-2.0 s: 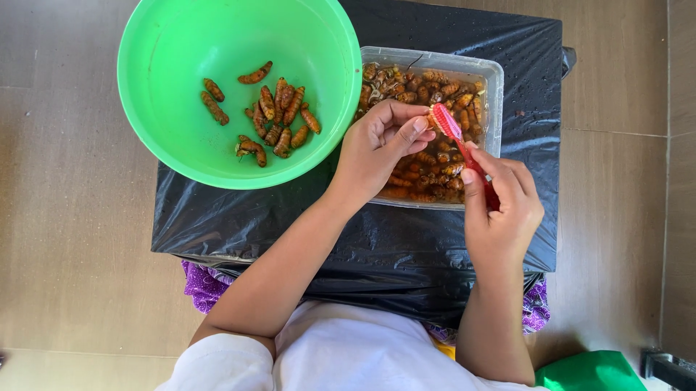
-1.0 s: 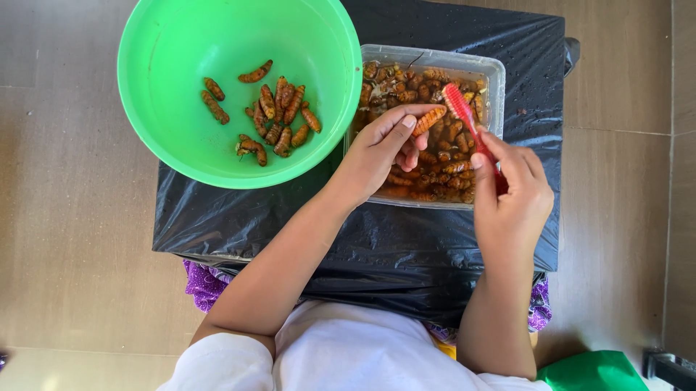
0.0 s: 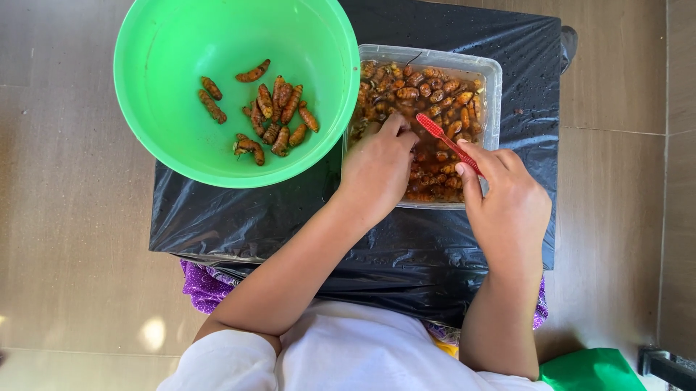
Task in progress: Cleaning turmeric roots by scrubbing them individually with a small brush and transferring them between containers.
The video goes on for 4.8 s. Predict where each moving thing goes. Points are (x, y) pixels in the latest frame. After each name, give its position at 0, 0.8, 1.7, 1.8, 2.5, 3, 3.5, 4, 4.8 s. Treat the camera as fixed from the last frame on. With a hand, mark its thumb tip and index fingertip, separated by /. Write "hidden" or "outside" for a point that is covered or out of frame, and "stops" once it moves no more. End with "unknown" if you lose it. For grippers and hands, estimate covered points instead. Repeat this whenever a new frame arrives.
red toothbrush: (454, 147) (458, 151) (470, 131) (461, 139) (461, 136) (454, 137) (449, 157) (469, 134) (470, 133)
left hand: (410, 153)/(410, 147) (417, 120)/(428, 100) (409, 118)/(428, 102) (406, 115)/(426, 99) (421, 124)/(428, 95) (424, 133)/(421, 110) (414, 157)/(415, 146) (417, 137)/(430, 116) (425, 129)/(424, 106)
right hand: (460, 166)/(462, 144) (462, 166)/(462, 145) (478, 153)/(478, 128) (471, 154)/(469, 131) (475, 153)/(471, 125) (465, 154)/(462, 129) (461, 174)/(457, 157) (477, 155)/(479, 131) (478, 153)/(482, 132)

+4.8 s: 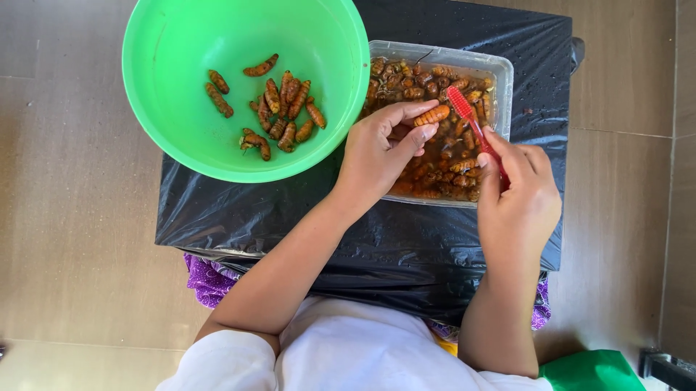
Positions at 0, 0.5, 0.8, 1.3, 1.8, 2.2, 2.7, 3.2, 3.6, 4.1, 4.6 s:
red toothbrush: (478, 134) (478, 136) (477, 139) (475, 135) (460, 143) (479, 131) (468, 142) (481, 134) (465, 146) (462, 142) (472, 127)
ridged orange turmeric root: (432, 115) (418, 124) (428, 117) (427, 114) (422, 121) (434, 120) (425, 120) (436, 121) (421, 115) (428, 122) (436, 128)
left hand: (433, 128)/(433, 105) (429, 129)/(432, 111) (432, 131)/(433, 114) (418, 128)/(435, 111) (410, 119)/(444, 101) (416, 126)/(444, 108) (428, 130)/(427, 111) (435, 132)/(436, 110) (435, 124)/(433, 107) (433, 135)/(430, 72) (439, 145)/(430, 71)
right hand: (486, 154)/(490, 133) (484, 156)/(487, 136) (483, 160)/(486, 140) (487, 152)/(485, 131) (468, 158)/(468, 137) (488, 150)/(489, 128) (474, 158)/(476, 139) (487, 155)/(491, 135) (473, 166)/(477, 146) (467, 164)/(474, 141) (479, 154)/(485, 132)

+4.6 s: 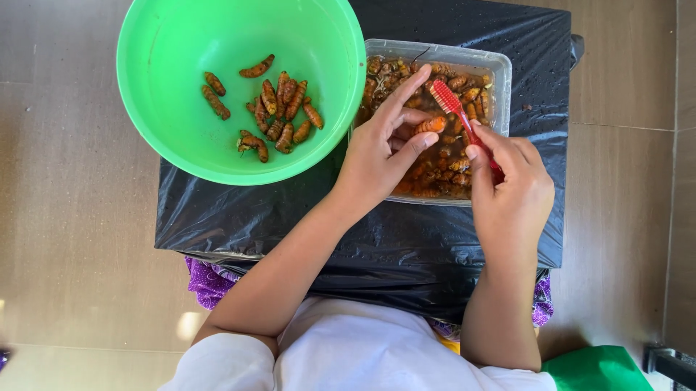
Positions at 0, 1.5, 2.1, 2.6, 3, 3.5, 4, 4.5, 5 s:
red toothbrush: (467, 125) (451, 115) (452, 115) (450, 114) (472, 99) (469, 103) stops
ridged orange turmeric root: (431, 126) (407, 118) (388, 90) (285, 98) (279, 131) stops
left hand: (434, 143)/(423, 69) (403, 124)/(414, 116) (398, 96)/(390, 69) (298, 103)/(290, 84) (396, 103)/(405, 91) (403, 111)/(407, 90) (423, 143)/(423, 118) (414, 105)/(432, 94) (397, 117)/(416, 104)
right hand: (474, 152)/(479, 129) (459, 132)/(460, 112) (458, 137)/(463, 113) (460, 136)/(463, 113) (477, 134)/(486, 99) (476, 134)/(485, 101) stops

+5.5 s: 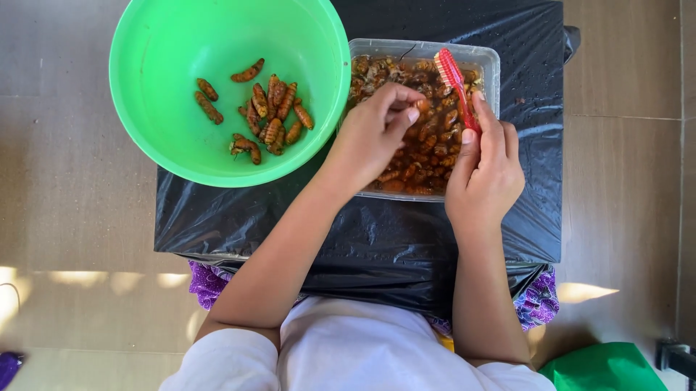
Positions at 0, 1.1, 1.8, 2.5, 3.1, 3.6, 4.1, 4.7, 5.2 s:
red toothbrush: (462, 98) (437, 131) (441, 115) (442, 128) (449, 123) (464, 108) (444, 128) (453, 121) (447, 124)
left hand: (415, 112)/(421, 99) (401, 92)/(418, 81) (402, 98)/(419, 93) (412, 104)/(425, 95) (412, 108)/(422, 95) (413, 111)/(425, 97) (427, 120)/(427, 97) (423, 114)/(427, 94) (421, 116)/(422, 92)
right hand: (474, 128)/(477, 94) (454, 152)/(446, 127) (460, 134)/(453, 107) (454, 145)/(450, 122) (466, 143)/(461, 116) (477, 135)/(476, 108) (458, 147)/(454, 121) (468, 144)/(464, 119) (462, 142)/(456, 116)

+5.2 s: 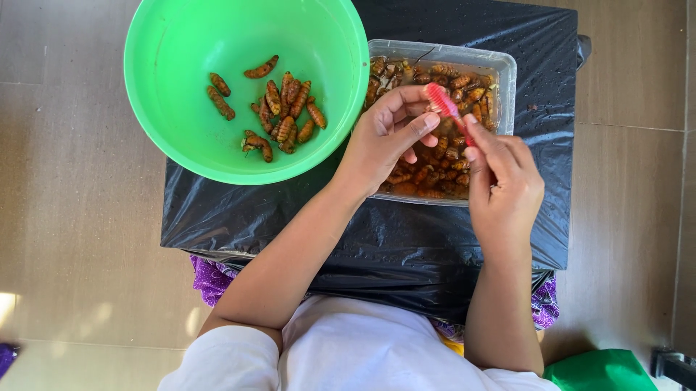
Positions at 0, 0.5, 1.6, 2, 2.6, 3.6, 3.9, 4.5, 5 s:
red toothbrush: (460, 126) (482, 116) (469, 127) (478, 128) (478, 117) (471, 123) (461, 133) (469, 129) (474, 129)
left hand: (433, 117)/(434, 94) (441, 126)/(437, 96) (411, 146)/(422, 138) (435, 115)/(443, 90) (434, 116)/(436, 90) (435, 116)/(434, 101) (431, 110)/(435, 98) (438, 123)/(429, 79) (438, 121)/(430, 78)
right hand: (474, 145)/(469, 119) (496, 141)/(494, 114) (482, 146)/(478, 122) (491, 149)/(489, 123) (491, 141)/(492, 116) (482, 146)/(482, 124) (468, 153)/(471, 130) (479, 150)/(479, 126) (484, 149)/(483, 128)

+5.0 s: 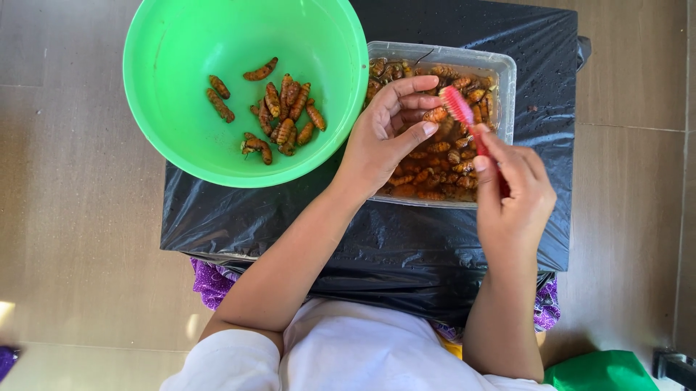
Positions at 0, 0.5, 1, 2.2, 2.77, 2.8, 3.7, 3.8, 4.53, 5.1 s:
red toothbrush: (474, 130) (459, 137) (470, 129) (459, 141) (475, 124) (471, 127) (460, 140) (464, 133) (466, 133) (478, 127)
left hand: (438, 122)/(430, 79) (438, 127)/(438, 75) (438, 128)/(445, 88) (420, 114)/(447, 85) (435, 129)/(440, 78) (434, 127)/(440, 77) (431, 114)/(440, 84) (439, 126)/(448, 94) (437, 125)/(447, 97) (432, 125)/(443, 98)
right hand: (483, 151)/(483, 129) (468, 162)/(469, 134) (481, 151)/(478, 127) (466, 160)/(464, 136) (486, 151)/(485, 126) (486, 153)/(484, 127) (469, 160)/(469, 136) (474, 153)/(475, 129) (475, 153)/(477, 128) (487, 148)/(490, 121)

